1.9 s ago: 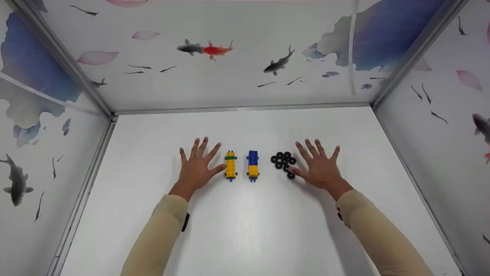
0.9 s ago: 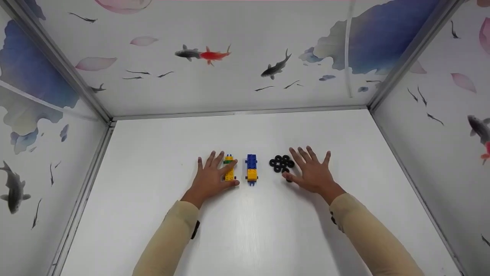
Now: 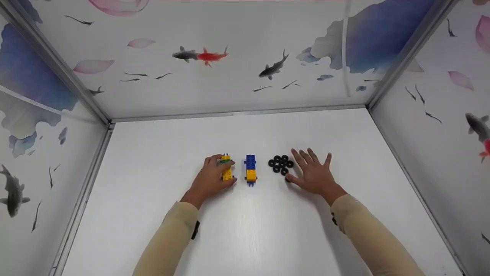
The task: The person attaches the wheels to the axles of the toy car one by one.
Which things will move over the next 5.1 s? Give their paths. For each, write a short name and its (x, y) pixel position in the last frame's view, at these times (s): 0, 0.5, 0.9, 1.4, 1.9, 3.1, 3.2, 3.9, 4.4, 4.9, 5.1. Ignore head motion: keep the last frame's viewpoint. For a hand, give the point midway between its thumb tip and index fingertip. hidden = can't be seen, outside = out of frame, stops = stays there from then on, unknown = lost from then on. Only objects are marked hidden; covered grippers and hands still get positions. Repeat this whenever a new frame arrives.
black toy wheel: (290, 164) (290, 164) (290, 164) (290, 164) (290, 164) (295, 166) (294, 166) (277, 162) (265, 160) (254, 157) (250, 157)
left hand: (240, 172) (235, 168) (233, 161) (230, 159) (228, 158) (231, 160) (231, 160) (234, 160) stops
right hand: (292, 164) (294, 164) (296, 164) (297, 165) (295, 168) (298, 168) (297, 166) (278, 163) (267, 162) (256, 160) (253, 160)

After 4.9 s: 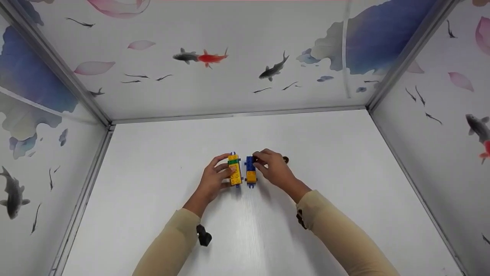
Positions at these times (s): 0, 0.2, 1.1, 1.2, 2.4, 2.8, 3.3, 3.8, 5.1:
black toy wheel: (254, 159) (251, 159) (246, 159) (247, 159) (246, 160) (246, 160) (248, 161) (248, 162) (244, 161)
right hand: (256, 161) (254, 161) (249, 161) (249, 161) (248, 160) (249, 162) (251, 162) (250, 163) (284, 162)

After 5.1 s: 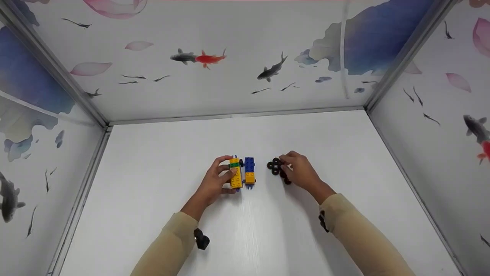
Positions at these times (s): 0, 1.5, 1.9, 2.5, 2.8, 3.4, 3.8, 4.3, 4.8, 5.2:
black toy wheel: (283, 161) (292, 168) (294, 168) (286, 165) (278, 166) (268, 169) (261, 171) (256, 172) (249, 174) (249, 175)
right hand: (283, 163) (295, 171) (296, 170) (286, 167) (279, 168) (269, 171) (261, 174) (257, 175) (251, 178) (250, 178)

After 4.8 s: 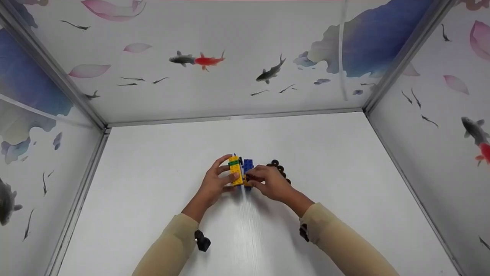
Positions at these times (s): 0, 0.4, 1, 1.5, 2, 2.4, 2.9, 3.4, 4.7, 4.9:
yellow toy car with green stripe: (236, 170) (236, 171) (236, 170) (235, 170) (237, 170) (238, 170) (239, 171) (240, 171) (246, 177) (247, 176)
black toy wheel: (248, 176) (247, 177) (247, 177) (246, 177) (247, 177) (246, 177) (247, 179) (248, 179) (254, 186) (253, 185)
left hand: (239, 164) (239, 165) (239, 164) (239, 164) (241, 164) (241, 164) (242, 165) (243, 164) (249, 169) (249, 169)
right hand: (250, 180) (248, 180) (249, 178) (248, 178) (249, 178) (247, 179) (249, 180) (249, 179) (249, 161) (250, 160)

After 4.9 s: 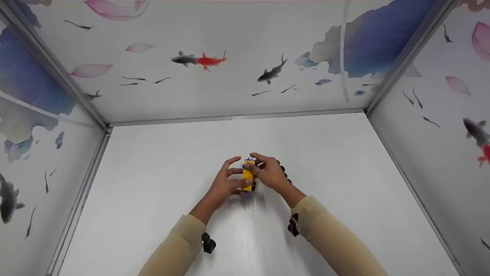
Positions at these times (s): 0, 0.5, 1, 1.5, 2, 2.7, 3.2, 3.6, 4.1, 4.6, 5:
yellow toy car with green stripe: (248, 176) (248, 175) (246, 174) (243, 173) (237, 174) (237, 175) (238, 174) (239, 172) (241, 171) (239, 171) (236, 170)
black toy wheel: hidden hidden (256, 175) (252, 181) (238, 185) (232, 185) (233, 184) (233, 182) (235, 181) (235, 182) hidden
black toy wheel: (254, 186) (247, 188) (239, 183) (232, 178) (228, 173) (231, 165) (231, 165) (232, 165) (233, 165) (233, 165) (229, 166)
left hand: (250, 169) (244, 166) (240, 162) (237, 159) (235, 156) (244, 163) (245, 162) (245, 161) (246, 161) (247, 163) (243, 165)
right hand: (251, 160) (254, 161) (255, 166) (254, 173) (248, 183) (244, 189) (245, 186) (247, 184) (247, 183) (248, 185) (258, 182)

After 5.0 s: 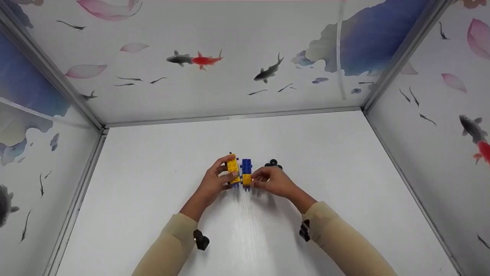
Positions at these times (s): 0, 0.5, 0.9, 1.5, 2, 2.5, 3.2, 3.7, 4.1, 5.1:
black toy wheel: (273, 162) (273, 162) (273, 162) (273, 163) (281, 162) (292, 168) (294, 169) (276, 165) (262, 165) (245, 164)
right hand: (255, 182) (274, 174) (281, 169) (277, 171) (287, 167) (294, 167) (295, 169) (278, 164) (263, 166) (249, 166)

